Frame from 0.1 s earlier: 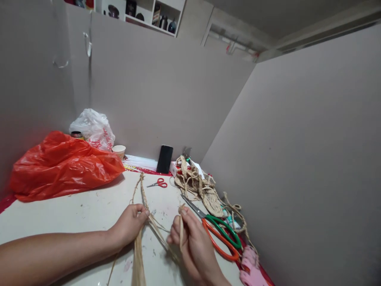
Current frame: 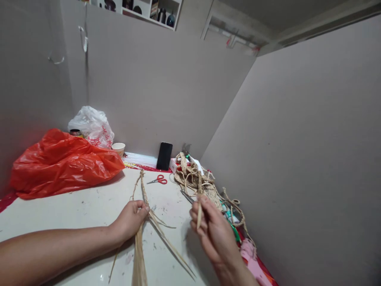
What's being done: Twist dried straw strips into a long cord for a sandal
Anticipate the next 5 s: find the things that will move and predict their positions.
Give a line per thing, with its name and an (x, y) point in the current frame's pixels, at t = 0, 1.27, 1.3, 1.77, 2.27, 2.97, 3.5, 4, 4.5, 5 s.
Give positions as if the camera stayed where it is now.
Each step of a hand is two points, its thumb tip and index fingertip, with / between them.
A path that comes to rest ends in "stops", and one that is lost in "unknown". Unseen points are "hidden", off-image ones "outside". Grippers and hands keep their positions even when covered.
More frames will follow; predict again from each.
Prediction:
bunch of wide dried husks: (139, 261) (148, 269) (148, 269) (144, 270) (146, 272) (139, 272) (149, 267) (71, 182) (61, 212) (61, 212)
short straw strip: (199, 213) hidden hidden hidden hidden (304, 239) (169, 217) (111, 208) stops
long straw strip: hidden hidden hidden hidden hidden (286, 235) (220, 218) (169, 204) (128, 193) (175, 246)
right hand: (198, 198)/(199, 201) (146, 237)/(147, 254) (146, 238)/(148, 256) (143, 238)/(143, 252) (149, 233)/(148, 246) (313, 213)/(312, 216) (143, 271)/(153, 283) (63, 174)/(59, 185) (115, 168)/(112, 176) (161, 206)/(160, 211)

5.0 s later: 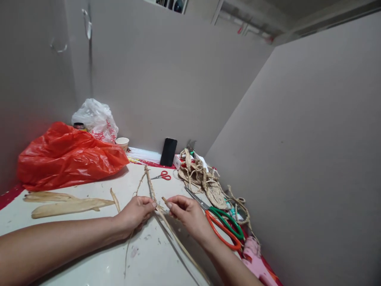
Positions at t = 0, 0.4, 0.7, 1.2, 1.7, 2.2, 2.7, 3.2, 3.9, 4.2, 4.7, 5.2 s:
long straw strip: (182, 242) (178, 242) (175, 243) (166, 234) (161, 237) hidden hidden hidden hidden hidden hidden hidden
left hand: (160, 203)/(153, 212) (161, 202)/(155, 212) (163, 202)/(155, 213) (161, 206)/(156, 216) (159, 209)/(155, 219) (154, 215)/(156, 221) (158, 206)/(155, 219) (159, 202)/(153, 213) (160, 204)/(155, 202) (159, 208)/(159, 204) (153, 214)/(160, 214) (154, 228)/(161, 210)
right hand: (167, 203)/(166, 207) (165, 209)/(166, 212) (165, 211)/(166, 208) (162, 211)/(158, 218) (161, 211)/(164, 223) (157, 211)/(155, 221) (151, 212)/(149, 225) (164, 197)/(165, 200) (156, 207)/(156, 217) (158, 209)/(159, 217) (157, 215)/(158, 223) (151, 211)/(156, 224)

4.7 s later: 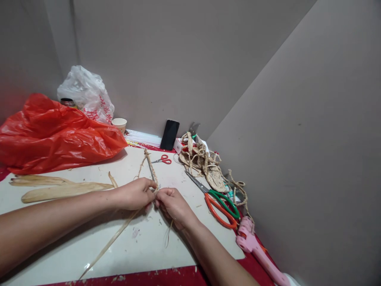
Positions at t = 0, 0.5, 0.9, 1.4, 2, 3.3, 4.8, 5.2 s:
braided straw cord: (153, 173) (152, 172) (153, 173) (153, 173) (153, 173) (152, 175) (152, 174) (152, 184)
left hand: (153, 198)/(161, 197) (154, 211)/(161, 193) (154, 191)/(155, 190) (157, 196)/(154, 205) (159, 192)/(157, 204) (160, 195)/(152, 201) (159, 211)/(157, 213) (153, 208)/(149, 207)
right hand: (157, 198)/(158, 206) (151, 196)/(156, 208) (156, 194)/(156, 201) (157, 193)/(161, 201) (158, 194)/(160, 204) (154, 204)/(152, 211) (151, 198)/(159, 211) (152, 205)/(152, 208)

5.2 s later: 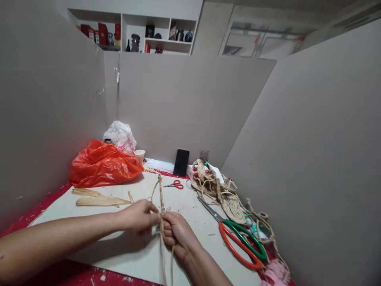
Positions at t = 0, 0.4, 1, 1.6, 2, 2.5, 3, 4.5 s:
braided straw cord: (162, 199) (161, 198) (159, 198) (158, 198) (155, 195) (155, 195) (157, 195) (158, 198)
left hand: (161, 218)/(159, 220) (164, 213)/(161, 222) (162, 214)/(158, 222) (162, 216)/(156, 221) (162, 214)/(156, 219) (155, 218)/(153, 222) (151, 228)/(151, 230) (108, 180)/(110, 184)
right hand: (160, 215)/(161, 219) (161, 215)/(163, 221) (163, 219)/(163, 229) (154, 233)/(157, 246) (162, 206)/(163, 214) (154, 211)/(163, 222) (154, 210)/(163, 225) (158, 214)/(162, 224)

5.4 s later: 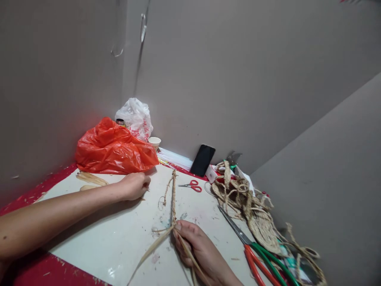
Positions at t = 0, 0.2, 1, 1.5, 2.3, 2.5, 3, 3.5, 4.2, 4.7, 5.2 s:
short straw strip: (143, 195) (143, 213) (154, 241) (153, 247) hidden hidden hidden hidden hidden hidden hidden
left hand: (146, 188)/(146, 191) (159, 200)/(156, 199) (173, 230)/(168, 224) (176, 232)/(170, 223) (176, 226)/(171, 227) (179, 228)/(172, 227) (177, 229)/(175, 227) (180, 224)/(173, 223) (182, 222)/(173, 222) (180, 225)/(175, 225) (177, 222)/(175, 234)
right hand: (175, 223)/(178, 237) (175, 223)/(178, 237) (174, 221)/(175, 235) (174, 222)/(176, 236) (173, 224)/(179, 238) (174, 229)/(180, 242) (175, 223)/(170, 240) (171, 243)/(169, 253) (189, 217)/(187, 220) (178, 222)/(185, 239) (174, 222)/(174, 237)

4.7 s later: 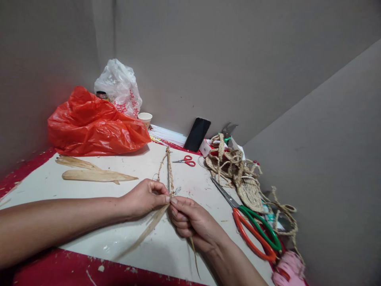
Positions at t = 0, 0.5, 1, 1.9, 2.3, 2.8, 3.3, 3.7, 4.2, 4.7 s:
left hand: (174, 201)/(168, 201) (170, 199)/(168, 210) (164, 206)/(166, 209) (169, 204)/(168, 214) (169, 208)/(170, 221) (170, 208)/(163, 217) (171, 208)/(165, 220) (170, 212)/(165, 220) (174, 210)/(169, 219) (173, 211)/(168, 221)
right hand: (172, 199)/(178, 213) (167, 199)/(168, 213) (166, 201)/(177, 217) (168, 202)/(171, 215) (166, 209)/(167, 220) (171, 211)/(175, 225) (165, 212)/(163, 230) (162, 227)/(160, 235) (173, 199)/(171, 204) (168, 206)/(169, 223)

